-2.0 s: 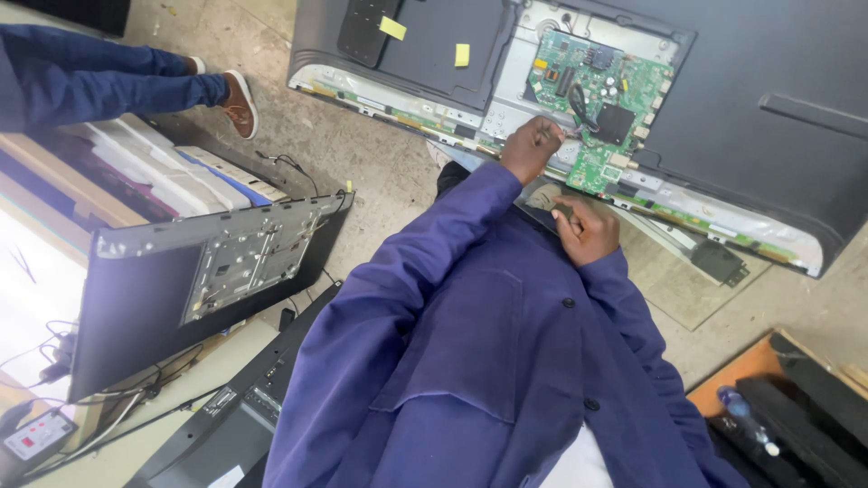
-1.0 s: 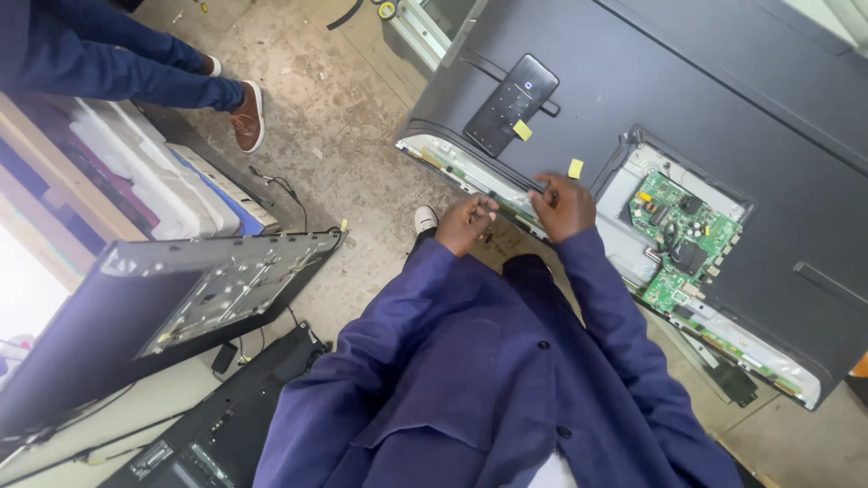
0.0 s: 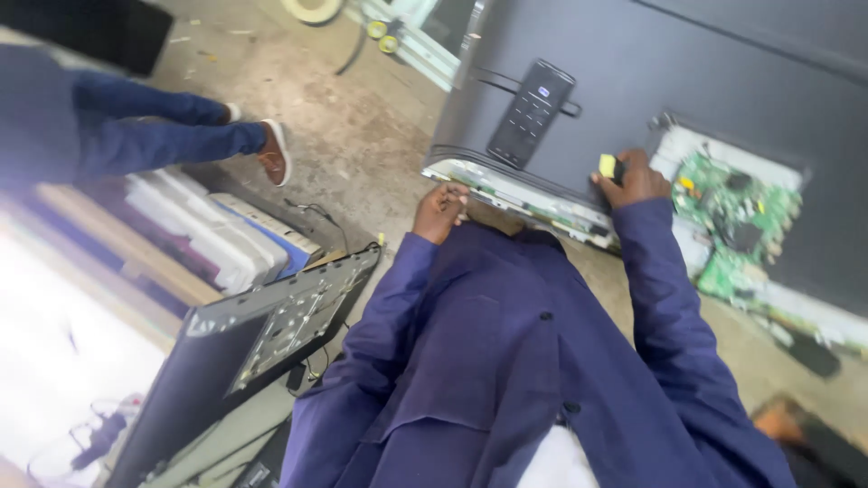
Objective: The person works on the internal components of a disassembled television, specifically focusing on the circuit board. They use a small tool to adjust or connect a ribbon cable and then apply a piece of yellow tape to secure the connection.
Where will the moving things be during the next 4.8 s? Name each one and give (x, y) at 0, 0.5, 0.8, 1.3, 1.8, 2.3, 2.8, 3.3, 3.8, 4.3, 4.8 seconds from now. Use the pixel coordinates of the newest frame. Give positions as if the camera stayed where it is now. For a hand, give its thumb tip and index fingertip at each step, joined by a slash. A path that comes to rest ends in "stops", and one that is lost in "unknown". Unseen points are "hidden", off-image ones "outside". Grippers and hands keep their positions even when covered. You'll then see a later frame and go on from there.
roll of black tape with yellow backing: (312, 5) (312, 5) (312, 5) (312, 5) outside outside outside outside stops
small yellow piece of tape: (608, 165) (626, 171) (622, 146) (612, 95) (612, 95) hidden hidden hidden hidden hidden hidden
left hand: (461, 202)/(464, 191) (387, 109)/(389, 104) (330, 36)/(313, 5) (325, 59)/(326, 55) (348, 78)/(347, 75) (280, 24)/(284, 19) outside (251, 5)/(255, 2) (249, 4)/(254, 2) stops
right hand: (597, 176)/(620, 161) (622, 168)/(627, 165) (598, 162)/(617, 146) (556, 143)/(585, 113) (336, 87)/(326, 62) (256, 7)/outside outside outside outside outside outside

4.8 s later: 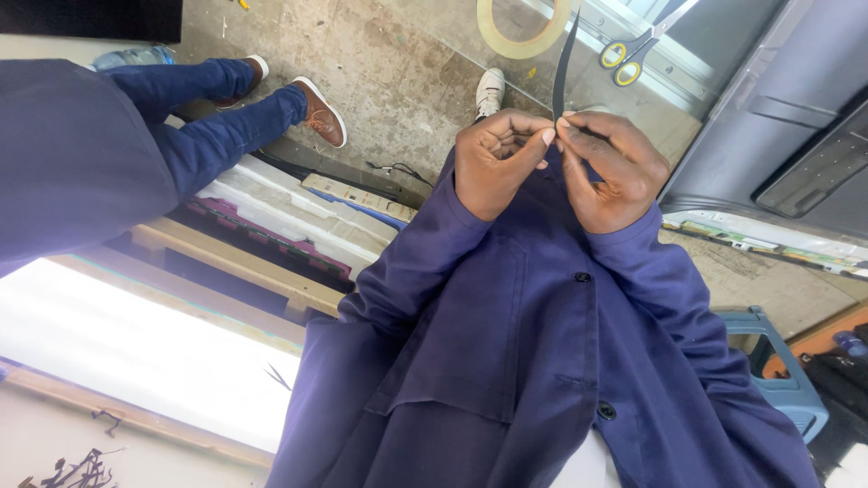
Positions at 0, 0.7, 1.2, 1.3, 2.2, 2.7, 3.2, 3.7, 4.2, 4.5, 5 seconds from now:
left hand: (552, 132)/(555, 126) (550, 133)/(553, 128) (548, 133)/(553, 128) (548, 134)/(554, 128) (546, 136)/(550, 134) (543, 139)/(547, 139) (540, 140)/(545, 142) (544, 137)/(548, 141) (554, 143)/(554, 149) (556, 139)/(553, 143) (574, 142)/(560, 130)
right hand: (563, 130)/(556, 126) (564, 131)/(556, 129) (562, 132)/(557, 130) (562, 134)/(558, 130) (561, 135)/(553, 133) (559, 137)/(551, 138) (548, 146)/(549, 138) (555, 144)/(556, 140) (559, 136)/(559, 139) (572, 133)/(568, 134) (576, 130)/(573, 130)

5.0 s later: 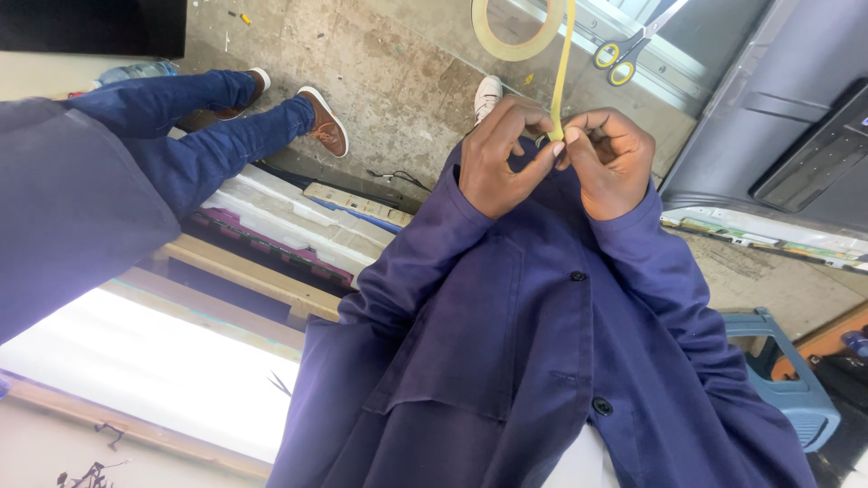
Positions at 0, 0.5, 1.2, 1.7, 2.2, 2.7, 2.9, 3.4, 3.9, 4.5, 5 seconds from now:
left hand: (565, 139)/(551, 128) (545, 124)/(553, 124) (546, 123)/(558, 118) (554, 127)/(552, 131) (554, 126)/(555, 132) (561, 131)/(556, 134) (560, 131)/(558, 134) (556, 132)/(553, 141) (552, 126)/(554, 121) (508, 10)/outside outside
right hand: (568, 129)/(565, 129) (566, 131)/(562, 130) (570, 140)/(566, 141) (578, 140)/(569, 136) (568, 134)/(567, 133) (570, 130)/(567, 135) (569, 129)/(566, 137) (562, 131)/(561, 144) (583, 123)/(582, 129) (618, 111)/(617, 120) (604, 148)/(603, 155)

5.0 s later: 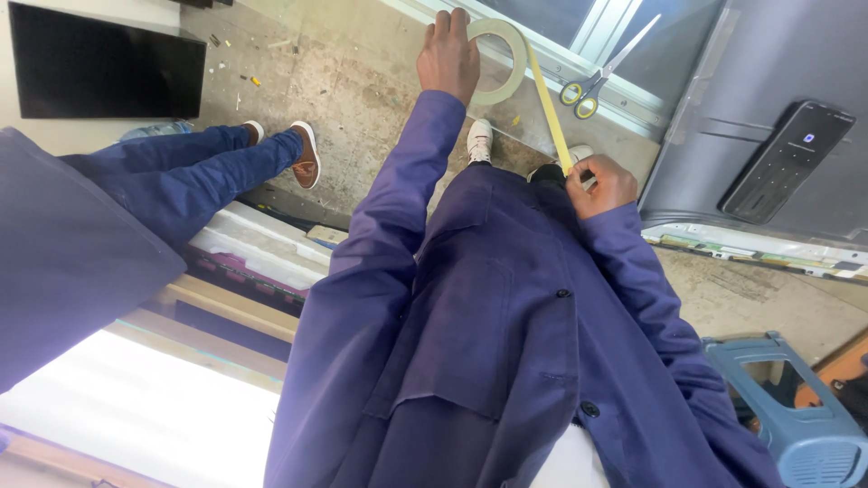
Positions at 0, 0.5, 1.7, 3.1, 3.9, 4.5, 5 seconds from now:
roll of black tape with yellow backing: (487, 62) (490, 65) (574, 217) (553, 248) (563, 226) (570, 220) (596, 212)
left hand: (470, 41)/(465, 23) (469, 48)/(463, 33) (562, 255)/(557, 185) (583, 308)/(581, 243) (564, 274)/(567, 218) (531, 245)/(546, 181) (662, 286)/(702, 244)
right hand: (575, 173)/(575, 178) (589, 178)/(588, 182) (660, 253)/(646, 156) (756, 263)/(736, 291) (638, 219)/(619, 243) (645, 237)/(620, 207) (648, 208)/(629, 177)

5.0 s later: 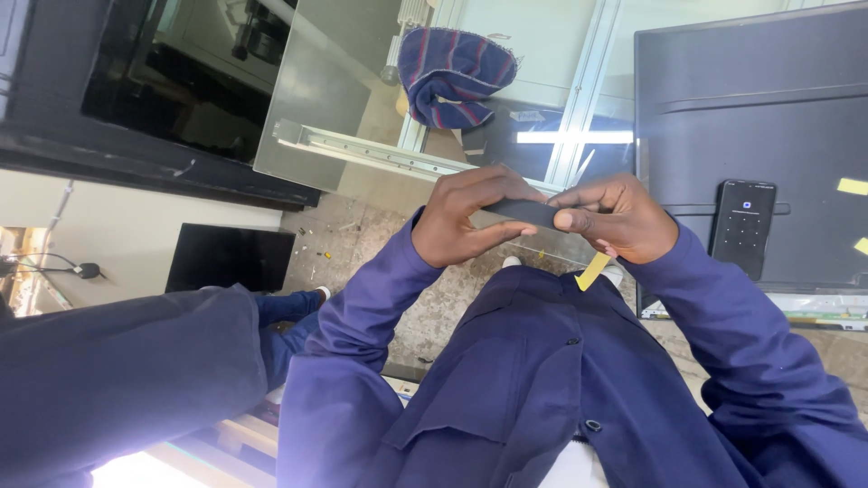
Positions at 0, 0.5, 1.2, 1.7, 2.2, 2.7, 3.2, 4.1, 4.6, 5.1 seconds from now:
roll of black tape with yellow backing: (513, 214) (511, 217) (520, 205) (523, 210) (525, 213) (520, 207) (526, 221) (528, 224) (514, 217) (519, 222)
left hand: (540, 228)/(543, 196) (531, 225)/(531, 200) (546, 234)/(550, 203) (545, 234)/(548, 210) (536, 241)/(535, 221) (555, 236)/(563, 215) (548, 248)/(549, 233) (556, 253)/(551, 236) (535, 249)/(531, 234) (538, 258)/(537, 243)
right hand: (560, 219)/(546, 207) (557, 223)/(547, 202) (560, 225)/(544, 200) (565, 224)/(552, 190) (570, 236)/(554, 209) (560, 235)/(547, 208) (572, 242)/(554, 212) (575, 243)/(562, 203) (621, 215)/(608, 197) (602, 223)/(596, 219)

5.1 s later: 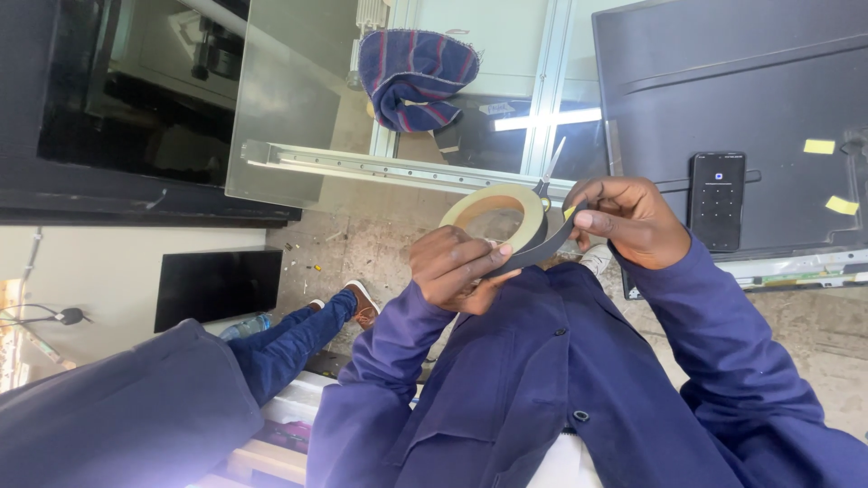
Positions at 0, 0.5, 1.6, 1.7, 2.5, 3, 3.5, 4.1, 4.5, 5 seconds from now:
roll of black tape with yellow backing: (492, 229) (494, 236) (492, 254) (492, 255) (497, 263) (498, 270) (497, 269) (503, 275) (504, 280) (519, 234)
left hand: (513, 266)/(511, 252) (508, 279)/(508, 262) (478, 312)/(517, 297) (465, 323)/(518, 301) (498, 311)/(525, 315) (507, 322)/(524, 331) (515, 317)/(523, 330) (514, 332)/(519, 343) (487, 332)/(489, 323) (511, 248)/(509, 214)
right hand: (575, 219)/(570, 215) (566, 218)/(567, 220) (572, 227)/(583, 235) (568, 227)/(582, 236) (557, 242)/(565, 239) (557, 247)/(559, 243) (553, 246)/(553, 238) (560, 265)/(549, 228) (561, 269)/(510, 230) (560, 224)/(546, 236)

